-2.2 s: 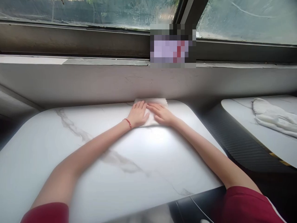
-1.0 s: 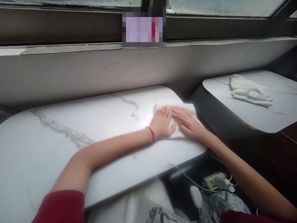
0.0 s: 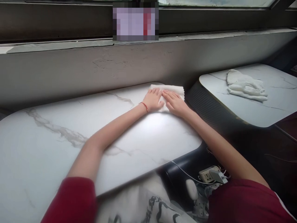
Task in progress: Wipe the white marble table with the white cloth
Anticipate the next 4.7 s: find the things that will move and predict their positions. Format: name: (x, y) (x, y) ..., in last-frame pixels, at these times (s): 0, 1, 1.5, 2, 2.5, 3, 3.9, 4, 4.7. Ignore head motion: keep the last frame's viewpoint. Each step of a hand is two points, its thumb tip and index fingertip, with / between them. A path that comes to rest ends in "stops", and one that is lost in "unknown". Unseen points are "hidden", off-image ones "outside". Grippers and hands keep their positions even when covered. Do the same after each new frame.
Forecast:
folded white cloth: (166, 98) (130, 99) (128, 97) (129, 99) (130, 142) (107, 112) (102, 105) stops
left hand: (162, 103)/(161, 93) (128, 103)/(126, 95) (127, 99)/(125, 94) (127, 102)/(124, 96) (130, 149)/(124, 131) (105, 112)/(104, 106) (102, 103)/(100, 100) stops
right hand: (166, 103)/(160, 94) (133, 102)/(126, 95) (129, 99)/(123, 93) (131, 101)/(124, 95) (132, 149)/(121, 135) (107, 115)/(101, 108) (100, 107)/(94, 102) stops

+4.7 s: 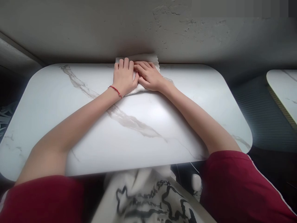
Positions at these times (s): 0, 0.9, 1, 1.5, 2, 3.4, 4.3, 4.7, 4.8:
folded white cloth: (137, 74) (139, 142) (134, 134) (115, 90) (96, 80) (81, 144) (76, 83) (79, 79) (81, 83)
left hand: (140, 73)/(135, 67) (134, 143)/(133, 122) (130, 134)/(128, 114) (113, 91)/(108, 75) (93, 80)/(88, 67) (65, 155)/(70, 132) (65, 83)/(67, 72) (70, 79)/(72, 70) (71, 85)/(74, 74)
right hand: (137, 76)/(129, 68) (134, 151)/(127, 132) (131, 143)/(124, 124) (116, 95)/(107, 82) (96, 84)/(87, 74) (69, 160)/(65, 145) (67, 87)/(62, 80) (73, 82)/(68, 76) (74, 89)/(70, 81)

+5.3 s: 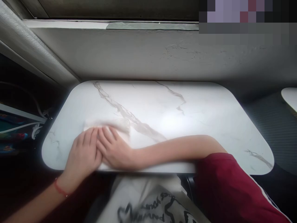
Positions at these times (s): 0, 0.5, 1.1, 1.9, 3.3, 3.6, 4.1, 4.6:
folded white cloth: (106, 144) (121, 103) (139, 88) (157, 147) (160, 90) (160, 90) (164, 104) (184, 144)
left hand: (97, 144)/(99, 128) (119, 103)/(117, 97) (137, 87)/(135, 81) (156, 147)/(154, 126) (163, 87)/(158, 79) (163, 88)/(157, 78) (169, 105)/(162, 92) (193, 146)/(183, 126)
right hand: (96, 152)/(95, 136) (120, 109)/(115, 100) (141, 90)/(134, 84) (158, 156)/(149, 139) (162, 92)/(163, 81) (162, 90)/(163, 80) (169, 107)/(168, 94) (195, 148)/(192, 128)

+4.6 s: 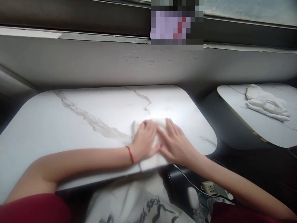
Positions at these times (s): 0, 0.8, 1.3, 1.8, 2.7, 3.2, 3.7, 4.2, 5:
folded white cloth: (153, 142) (156, 100) (157, 94) (182, 124) (166, 99) (160, 93) (155, 105) (148, 135) (122, 97)
left hand: (161, 143)/(152, 126) (160, 97)/(154, 89) (160, 92)/(155, 85) (187, 128)/(182, 114) (166, 106)/(166, 93) (160, 98)/(160, 88) (157, 107)/(155, 103) (151, 131)/(149, 118) (121, 94)/(121, 88)
right hand: (162, 144)/(156, 127) (160, 100)/(158, 91) (162, 95)/(160, 87) (192, 126)/(185, 111) (172, 97)/(169, 90) (167, 91)/(163, 85) (163, 106)/(161, 97) (152, 132)/(149, 118) (123, 95)/(124, 86)

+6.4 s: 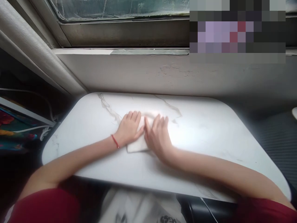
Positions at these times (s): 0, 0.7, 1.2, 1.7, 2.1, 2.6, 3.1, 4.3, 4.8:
folded white cloth: (142, 131) (119, 125) (111, 104) (106, 101) (103, 105) (84, 146) (81, 123) (105, 98) (112, 139)
left hand: (142, 125)/(140, 114) (112, 121)/(116, 111) (106, 101)/(108, 94) (100, 99)/(103, 92) (99, 105)/(101, 98) (75, 153)/(76, 131) (76, 124)/(78, 111) (104, 98)/(101, 92) (106, 139)/(109, 118)
right hand: (147, 131)/(145, 118) (112, 130)/(110, 120) (104, 107)/(103, 101) (99, 103)/(99, 99) (98, 109)/(98, 102) (69, 160)/(73, 143) (74, 128)/(74, 121) (104, 98)/(110, 103) (105, 146)/(105, 130)

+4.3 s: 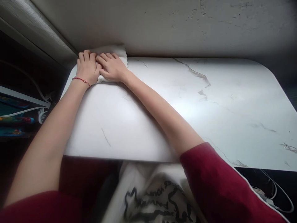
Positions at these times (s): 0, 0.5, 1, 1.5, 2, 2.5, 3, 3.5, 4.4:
folded white cloth: (105, 64) (127, 117) (141, 99) (155, 63) (154, 64) (166, 93) (186, 106) (187, 69) (192, 64)
left hand: (103, 64)/(96, 56) (119, 117)/(118, 92) (138, 100)/(133, 79) (154, 60)/(147, 51) (155, 62)/(144, 52) (162, 94)/(160, 76) (179, 105)/(182, 85) (185, 66)/(181, 57) (185, 65)/(181, 50)
right hand: (105, 62)/(113, 73) (120, 126)/(115, 107) (134, 110)/(126, 97) (146, 68)/(142, 64) (147, 67)/(143, 61) (161, 103)/(153, 88) (179, 115)/(171, 95) (183, 74)/(175, 64) (186, 71)/(180, 61)

